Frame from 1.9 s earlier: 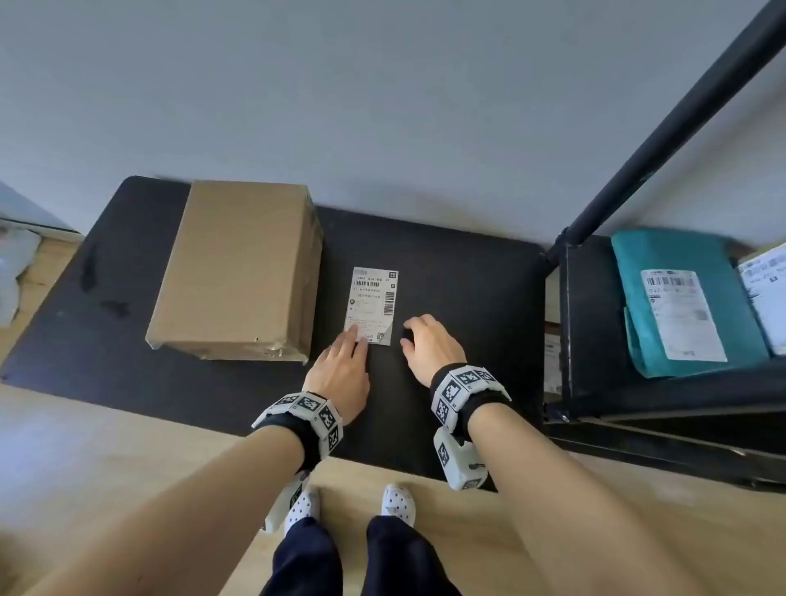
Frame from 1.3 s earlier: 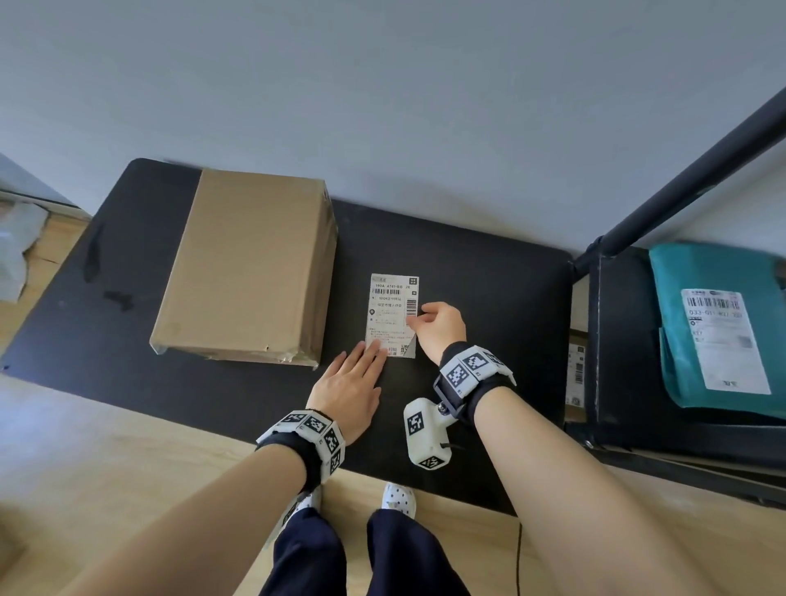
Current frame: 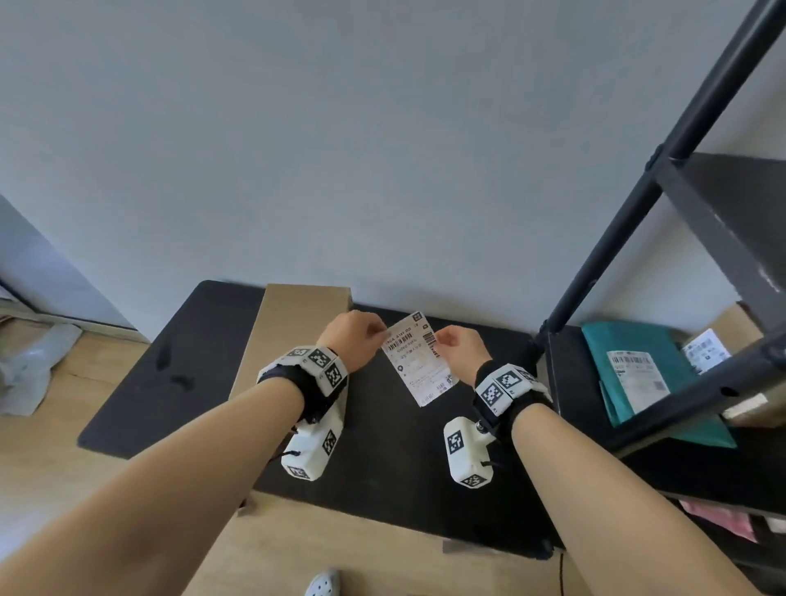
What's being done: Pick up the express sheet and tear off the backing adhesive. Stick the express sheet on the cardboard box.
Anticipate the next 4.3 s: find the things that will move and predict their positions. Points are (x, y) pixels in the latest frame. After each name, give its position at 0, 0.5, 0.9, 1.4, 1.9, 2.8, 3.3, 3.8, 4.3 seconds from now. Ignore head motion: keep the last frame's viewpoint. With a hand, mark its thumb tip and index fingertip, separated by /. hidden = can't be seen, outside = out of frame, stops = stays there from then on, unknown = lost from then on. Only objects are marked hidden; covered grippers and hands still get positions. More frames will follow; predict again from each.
white printed shipping label: (419, 359) (366, 325) (365, 340) (365, 340) (358, 344) (353, 352) (374, 341) (376, 340) (387, 352)
glossy white backing paper: hidden hidden hidden hidden hidden hidden (382, 335) (438, 337) (453, 329)
left hand: (389, 328)/(387, 331) (351, 296)/(351, 305) (356, 291)/(349, 302) (346, 293)/(350, 304) (345, 296)/(348, 304) (355, 300)/(359, 313) (354, 323)/(354, 330) (340, 334)/(345, 339) (364, 342)/(370, 351)
right hand: (435, 343)/(431, 343) (379, 305)/(377, 297) (350, 304)/(349, 297) (344, 301)/(350, 296) (344, 305)/(351, 299) (358, 311)/(360, 306) (393, 309)/(395, 309) (459, 312)/(457, 317) (479, 306)/(478, 307)

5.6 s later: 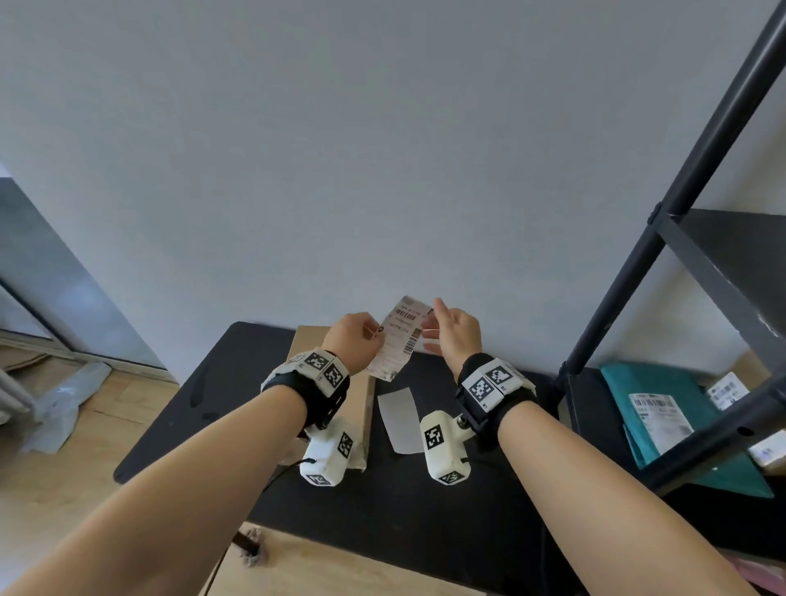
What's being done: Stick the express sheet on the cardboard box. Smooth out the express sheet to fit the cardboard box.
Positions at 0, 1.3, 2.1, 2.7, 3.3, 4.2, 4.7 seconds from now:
white printed shipping label: (399, 337) (318, 361) (318, 368) (318, 366) stops
left hand: (382, 331)/(378, 334) (305, 376)/(303, 368) (303, 377)/(297, 370) (322, 400)/(319, 385) (310, 376)/(315, 380) stops
right hand: (435, 300)/(426, 317) (328, 378)/(332, 379) (329, 378)/(333, 385) (333, 372)/(332, 383) (324, 372)/(323, 370) (318, 372)/(323, 372) (316, 371)/(325, 375)

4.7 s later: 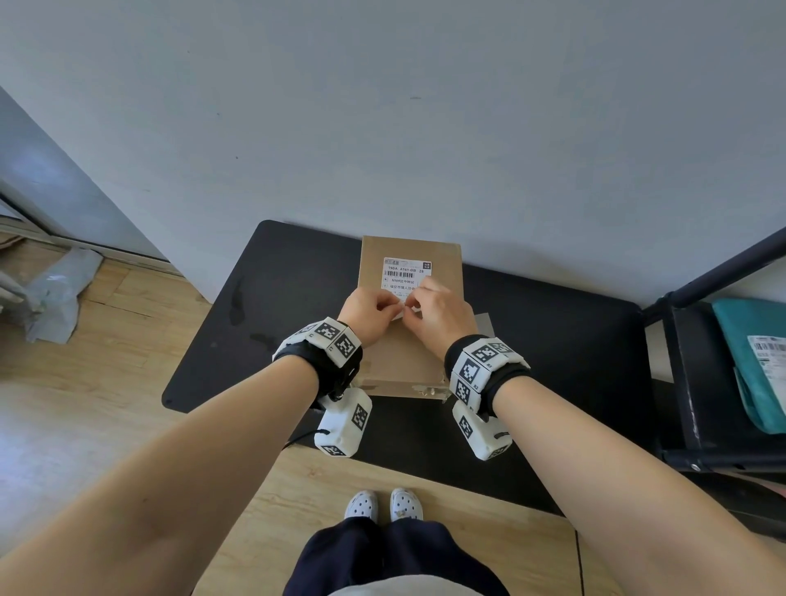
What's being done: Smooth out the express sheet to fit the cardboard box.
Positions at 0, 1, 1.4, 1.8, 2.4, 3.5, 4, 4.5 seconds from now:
right hand: (406, 303)/(413, 306) (406, 306)/(411, 312) (407, 304)/(413, 313) (424, 298)/(419, 296) (404, 308)/(411, 312) (410, 310)/(412, 313) (407, 309)/(414, 315) (421, 317)/(414, 314)

